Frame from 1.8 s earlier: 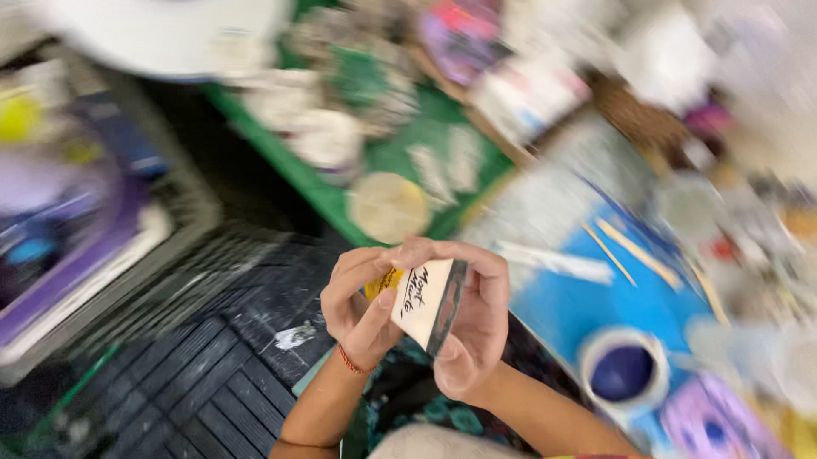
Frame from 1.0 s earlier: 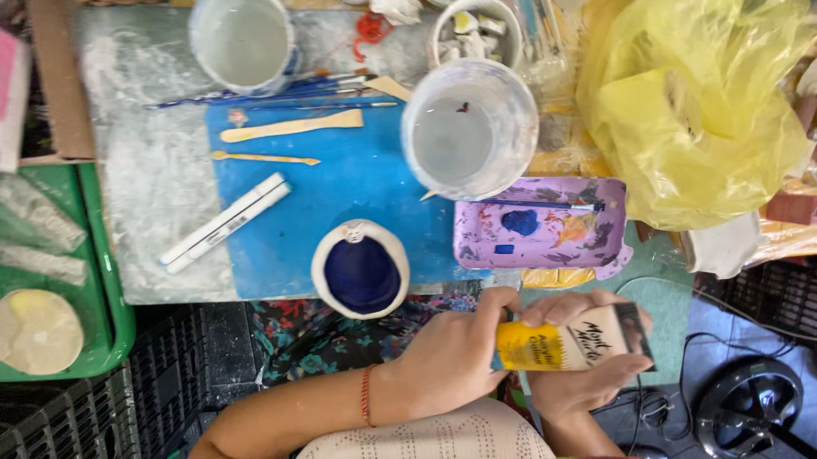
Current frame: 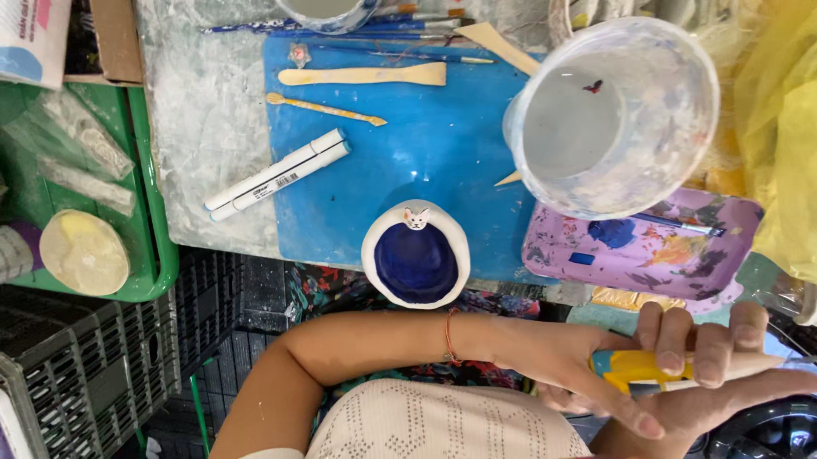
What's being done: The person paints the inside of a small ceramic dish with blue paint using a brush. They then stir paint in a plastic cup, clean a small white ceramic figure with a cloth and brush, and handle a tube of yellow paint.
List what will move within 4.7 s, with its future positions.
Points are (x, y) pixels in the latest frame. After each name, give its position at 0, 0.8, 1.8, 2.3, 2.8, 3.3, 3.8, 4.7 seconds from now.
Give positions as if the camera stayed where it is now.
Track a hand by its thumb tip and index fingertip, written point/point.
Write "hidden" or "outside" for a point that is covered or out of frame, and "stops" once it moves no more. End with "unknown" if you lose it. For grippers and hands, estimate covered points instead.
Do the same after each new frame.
yellow acrylic paint tube: (683, 368) (665, 423) (381, 144) (430, 116) (395, 120) (331, 104) stops
long blue-handled paintbrush: (670, 224) (691, 244) (779, 347) (733, 326) (724, 325) (648, 363) (580, 366) (498, 363)
white ceramic cat dish with blue inside: (416, 256) (416, 256) (416, 256) (416, 256) (416, 256) (416, 256) (443, 261) (447, 256)
left hand: (625, 437)/(664, 379) (599, 457)/(598, 397) (412, 142)/(395, 106) (455, 142)/(445, 92) (427, 180)/(386, 96) (359, 173)/(243, 143) (453, 319)/(398, 258) (474, 320)/(383, 248)
right hand: (815, 401)/(727, 353) (682, 267)/(704, 262) (771, 338)/(784, 327) (716, 312)/(727, 310) (728, 326)/(743, 323) (645, 361)/(660, 348) (578, 364)/(604, 351) (501, 368)/(521, 363)

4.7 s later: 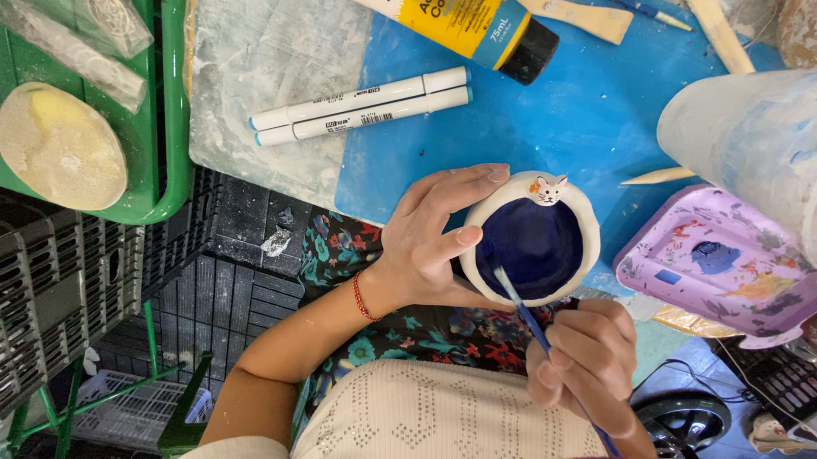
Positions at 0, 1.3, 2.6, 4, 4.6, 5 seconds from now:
long blue-handled paintbrush: (557, 362) (553, 356) (627, 367) (614, 364) (667, 354) (672, 356)
left hand: (529, 310)/(480, 227) (527, 302)/(485, 232) (522, 301)/(491, 241) (519, 297)/(501, 246) stops
right hand: (553, 365)/(574, 362) (543, 350)/(567, 357) (636, 363)/(654, 352) (594, 343)/(606, 335) (663, 343)/(674, 324) (661, 343)/(669, 326)

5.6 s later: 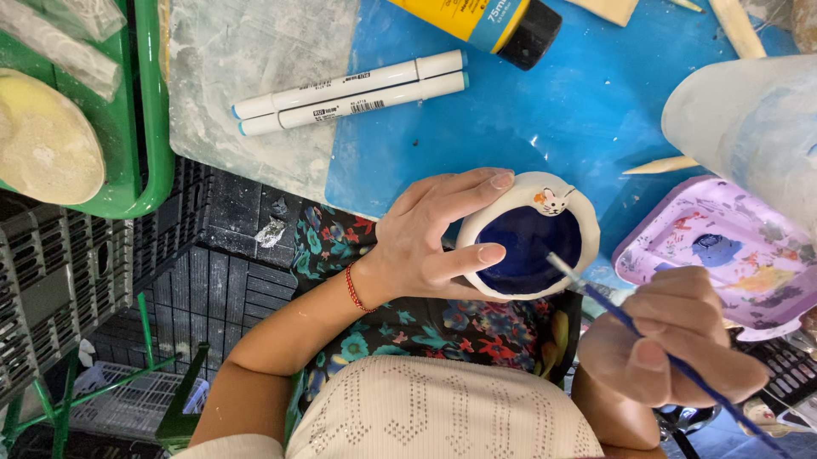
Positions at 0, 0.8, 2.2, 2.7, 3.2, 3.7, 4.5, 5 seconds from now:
long blue-handled paintbrush: (664, 353) (643, 336) (663, 334) (667, 335) (568, 363) (590, 369) (670, 353) (676, 358)
left hand: (515, 295)/(507, 248) (512, 292)/(506, 246) (512, 297)/(507, 250) (512, 299)/(508, 249) (511, 296)/(507, 247) (511, 294)/(506, 248) (515, 298)/(515, 248) (516, 300)/(525, 239)
right hand: (656, 343)/(674, 326) (603, 304)/(609, 292) (647, 316)/(672, 299) (658, 320)/(678, 305) (554, 339)/(559, 333) (576, 348)/(583, 345) (663, 339)/(667, 327) (662, 340)/(668, 334)

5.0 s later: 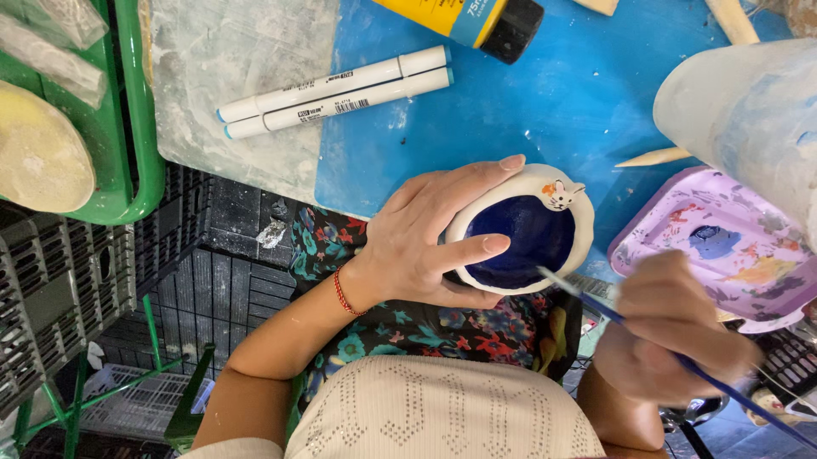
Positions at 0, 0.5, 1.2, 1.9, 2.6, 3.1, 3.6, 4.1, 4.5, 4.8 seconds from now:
long blue-handled paintbrush: (670, 354) (667, 336) (662, 337) (641, 342) (659, 340) (659, 350) (654, 339) (672, 343) (644, 354) (649, 354)
left hand: (509, 298)/(511, 237) (513, 295)/(513, 209) (506, 295)/(495, 213) (499, 294)/(469, 207) (511, 299)/(464, 194) (511, 290)/(501, 186) (510, 289)/(443, 197) (514, 289)/(468, 192) (512, 289)/(476, 189) (508, 286)/(472, 199)
right hand: (656, 336)/(662, 330) (636, 312)/(649, 301) (630, 329)/(625, 305) (613, 329)/(620, 312) (644, 333)/(654, 312) (651, 347)/(670, 331) (612, 321)/(630, 304) (672, 346)/(701, 317) (619, 329)/(645, 309) (630, 316)/(619, 316)

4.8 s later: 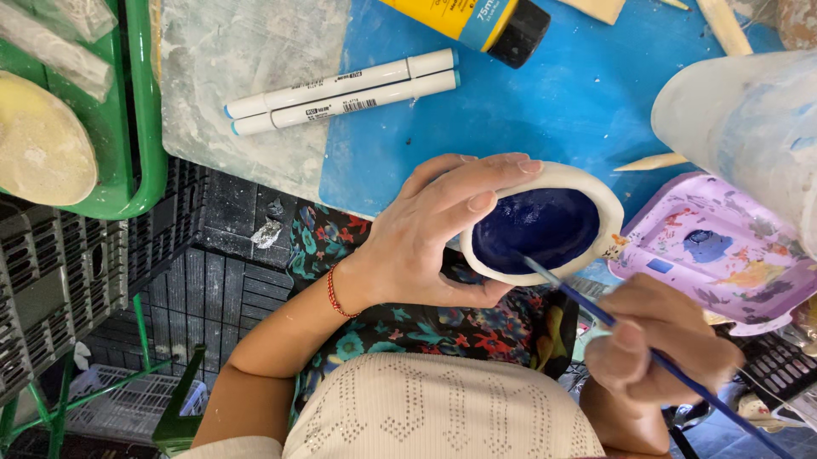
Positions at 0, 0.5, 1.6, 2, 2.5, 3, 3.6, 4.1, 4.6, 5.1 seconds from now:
long blue-handled paintbrush: (651, 353) (627, 351) (682, 368) (757, 387) (763, 351) (753, 333) (708, 370) (597, 338) (621, 327) (641, 335)
white ceramic cat dish with blue inside: (541, 224) (542, 226) (532, 234) (530, 238) (548, 233) (533, 235) (550, 222) stops
left hand: (513, 285)/(485, 196) (515, 290)/(490, 195) (539, 294)/(502, 215) (512, 302)/(522, 207) (557, 288)/(506, 180) (535, 295)/(520, 181) (529, 296)/(476, 114) (535, 297)/(491, 129) (535, 297)/(495, 135) (536, 297)/(500, 134)
right hand: (632, 315)/(621, 316) (601, 318)/(597, 317) (722, 396)/(741, 358) (795, 423)/(789, 396) (792, 359)/(813, 356) (769, 336)/(770, 332) (727, 380)/(739, 360) (564, 298)/(575, 300) (595, 283)/(584, 290) (618, 296)/(607, 300)

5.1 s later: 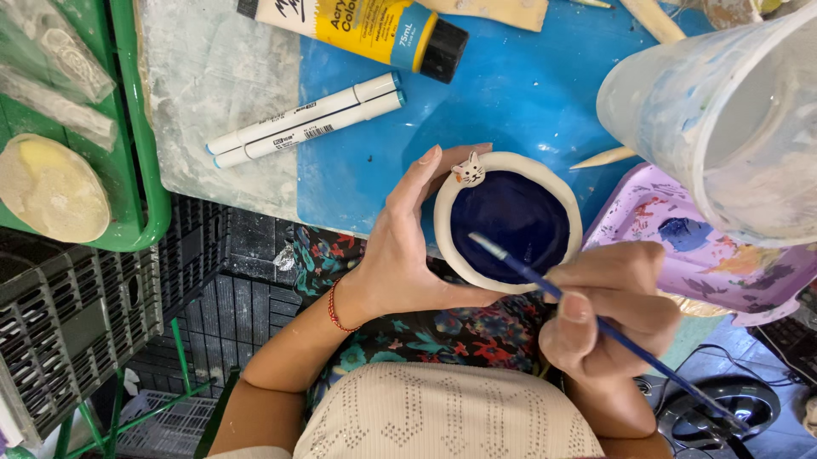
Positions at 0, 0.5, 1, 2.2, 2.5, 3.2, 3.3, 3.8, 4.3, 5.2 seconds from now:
long blue-handled paintbrush: (603, 328) (585, 311) (596, 313) (625, 339) (634, 331) (692, 376) (731, 363) (724, 359) (752, 365) (616, 298)
white ceramic cat dish with blue inside: (508, 223) (508, 224) (510, 226) (515, 229) (514, 230) (516, 225) (520, 224) (530, 216) (527, 218) (519, 221)
left hand: (509, 296)/(435, 146) (512, 295)/(437, 147) (511, 297)/(441, 152) (506, 296)/(466, 160) (507, 297)/(466, 158) (509, 295)/(468, 158) (512, 293)/(472, 161) (532, 286)/(493, 155) (528, 286)/(482, 153) (521, 288)/(460, 157)
right hand: (573, 290)/(574, 296) (555, 284)/(574, 287) (564, 273)/(575, 287) (594, 296)/(606, 305) (613, 306)/(629, 304) (742, 420)/(742, 381) (777, 408)/(774, 375) (726, 349)/(733, 338) (762, 353)/(761, 346) (593, 283)/(622, 276)

